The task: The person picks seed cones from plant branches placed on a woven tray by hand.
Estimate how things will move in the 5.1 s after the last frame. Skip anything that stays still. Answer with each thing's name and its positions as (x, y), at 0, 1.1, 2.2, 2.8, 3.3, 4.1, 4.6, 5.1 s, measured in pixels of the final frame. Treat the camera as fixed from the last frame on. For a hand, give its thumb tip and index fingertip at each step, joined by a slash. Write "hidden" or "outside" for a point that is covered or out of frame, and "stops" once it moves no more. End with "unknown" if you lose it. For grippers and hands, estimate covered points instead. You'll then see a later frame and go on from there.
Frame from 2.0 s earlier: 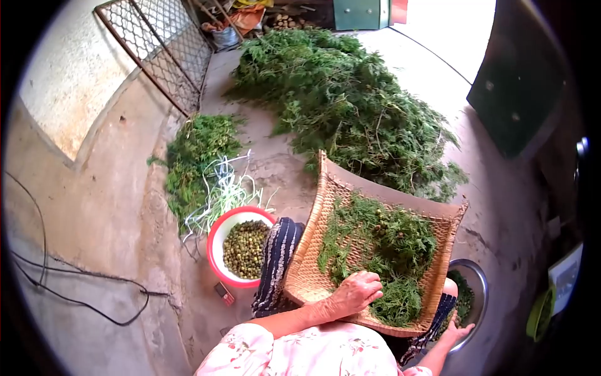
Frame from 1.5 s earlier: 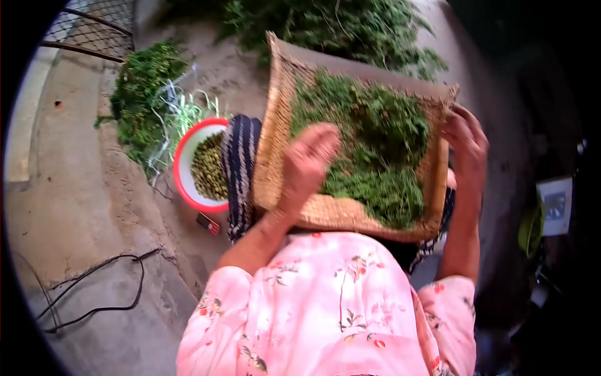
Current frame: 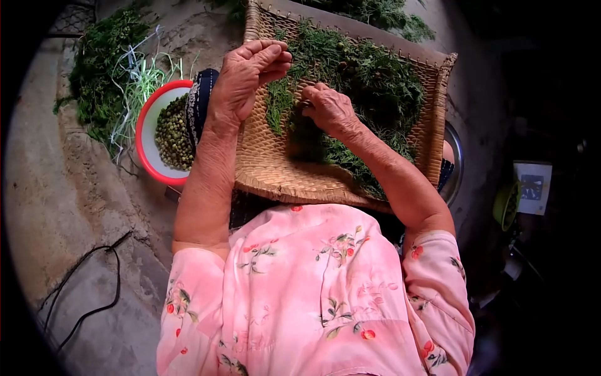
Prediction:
bunch of green cypress sprigs: (362, 103) (360, 112) (363, 99) (364, 98) (380, 100) (364, 100) (365, 97) (371, 112)
handful of green seed cones: hidden (276, 73) (278, 70) (278, 73) (288, 75) (259, 58) (262, 58) (265, 61)
left hand: (273, 46)/(284, 46) (283, 41)/(294, 56) (286, 44)/(296, 55) (289, 46)/(297, 57) (291, 40)/(306, 57) (257, 31)/(271, 37) (256, 31)/(269, 36) (263, 33)/(274, 39)
right hand: (309, 104)/(311, 99) (311, 81)/(309, 72) (295, 126)/(294, 122) (299, 119)/(296, 115) (303, 77)/(299, 56) (305, 92)/(309, 73) (300, 44)/(310, 27) (304, 173)/(306, 154)

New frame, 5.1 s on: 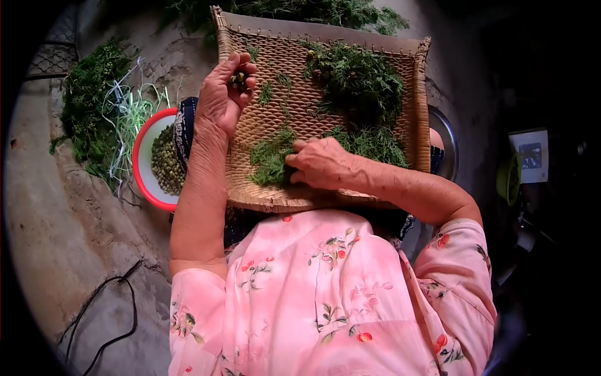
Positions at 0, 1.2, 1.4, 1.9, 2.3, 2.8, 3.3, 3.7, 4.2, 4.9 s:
bunch of green cypress sprigs: (349, 113) (367, 117) (364, 114) (362, 113) (356, 104) (339, 118) stops
handful of green seed cones: (239, 82) (246, 87) (244, 86) (246, 88) (246, 86) (246, 87) (247, 88) (251, 92) (275, 109) (269, 103)
left hand: (232, 55)/(244, 59) (245, 61)/(254, 63) (246, 61)/(254, 64) (247, 62)/(255, 64) (246, 61)/(254, 63) (247, 62)/(256, 64) (250, 63)/(259, 65) (257, 67)/(265, 70) (284, 78)/(292, 93) (277, 75)/(285, 84)
right hand: (295, 182)/(294, 164) (283, 174)/(277, 168) (326, 171)/(321, 166) (326, 77)/(335, 53) (268, 144)/(261, 120) (334, 137)/(331, 123) (344, 130)/(342, 128) (320, 137)/(320, 129) (320, 116)/(308, 108) (359, 124)/(364, 116)

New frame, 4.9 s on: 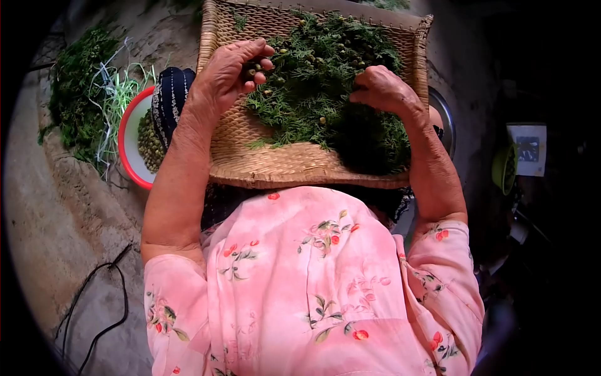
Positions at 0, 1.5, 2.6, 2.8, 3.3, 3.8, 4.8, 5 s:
handful of green seed cones: (252, 70) (256, 69) (257, 70) (259, 70) (239, 64) stops
left hand: (261, 40)/(270, 51) (262, 38)/(271, 51) (266, 41)/(274, 53) (266, 43)/(274, 54) (244, 31)/(256, 46) (241, 29)/(254, 41) (242, 29)/(257, 46) (239, 27)/(253, 43)
right hand: (353, 96)/(358, 89) (335, 117)/(332, 112) (325, 104)/(325, 96) (327, 92)/(327, 86) (279, 69)/(275, 62) (284, 106)/(281, 103) (275, 57)/(275, 53) (275, 115)/(277, 107)

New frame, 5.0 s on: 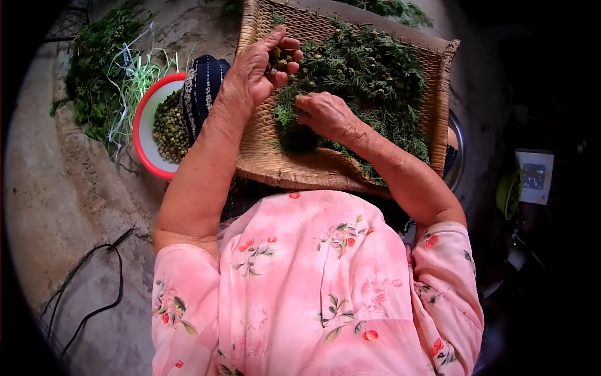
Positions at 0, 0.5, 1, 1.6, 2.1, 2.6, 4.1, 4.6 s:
bunch of green cypress sprigs: (355, 96) (355, 96) (355, 96) (355, 96) (355, 96) (355, 96) (380, 92) (375, 100)
handful of green seed cones: (280, 60) (281, 62) (280, 62) (281, 66) (290, 71) (292, 87) (288, 117) (280, 127)
left hand: (282, 27)/(294, 45) (286, 29)/(294, 46) (285, 29)/(294, 44) (286, 31)/(294, 47) (286, 34)/(298, 55) (293, 47)/(305, 73) (285, 86)/(292, 99) (277, 97)/(286, 107)
right hand: (303, 118)/(305, 110) (312, 98)/(312, 94) (303, 108)/(301, 100) (310, 91)/(312, 85) (310, 59)/(305, 46) (313, 71)/(315, 51) (326, 128)/(326, 125) (301, 180)/(304, 173)

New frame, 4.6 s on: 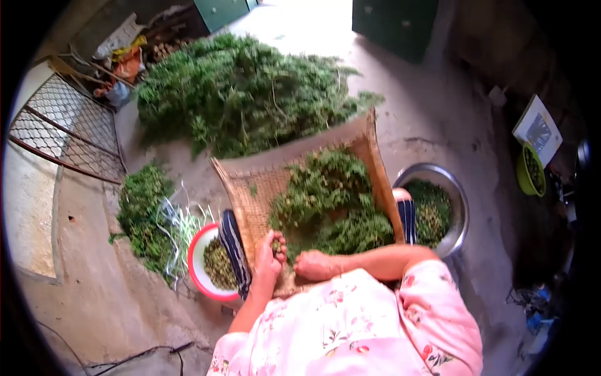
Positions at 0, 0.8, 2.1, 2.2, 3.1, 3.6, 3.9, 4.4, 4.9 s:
bunch of green cypress sprigs: (331, 207) (320, 206) (307, 209) stops
handful of green seed cones: (278, 247) (279, 249) (275, 252) (275, 252) (275, 251) (273, 247) (270, 246) (252, 247) (238, 235)
left hand: (270, 230)/(277, 234) (271, 234)/(278, 236) (266, 239)/(273, 239) (266, 240)/(274, 240) (265, 238)/(273, 239) (260, 232)/(271, 234) (261, 232)/(269, 234) (241, 232)/(251, 237) (226, 218)/(237, 225)
right hand: (302, 276)/(305, 271) (294, 238)/(291, 236) (280, 215)/(282, 210) (282, 205)/(282, 201) (283, 216)/(281, 215) (278, 208)/(273, 212) (301, 230)/(300, 226) (303, 242)/(304, 241) (304, 247)/(307, 244)

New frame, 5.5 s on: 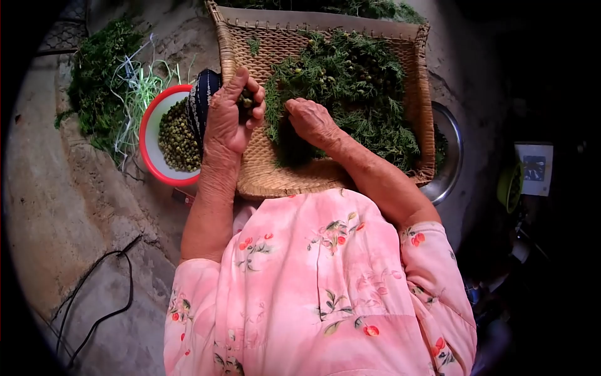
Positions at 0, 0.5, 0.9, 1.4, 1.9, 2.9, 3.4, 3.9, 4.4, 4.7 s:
right hand: (291, 115)/(293, 109) (292, 129)/(289, 124) (310, 94)/(307, 87) (304, 88)/(304, 85) (294, 88)/(296, 81) (319, 61)/(314, 51) (298, 70)/(297, 67) (297, 84)/(301, 80) (290, 91)/(291, 85) (304, 66)/(299, 61)

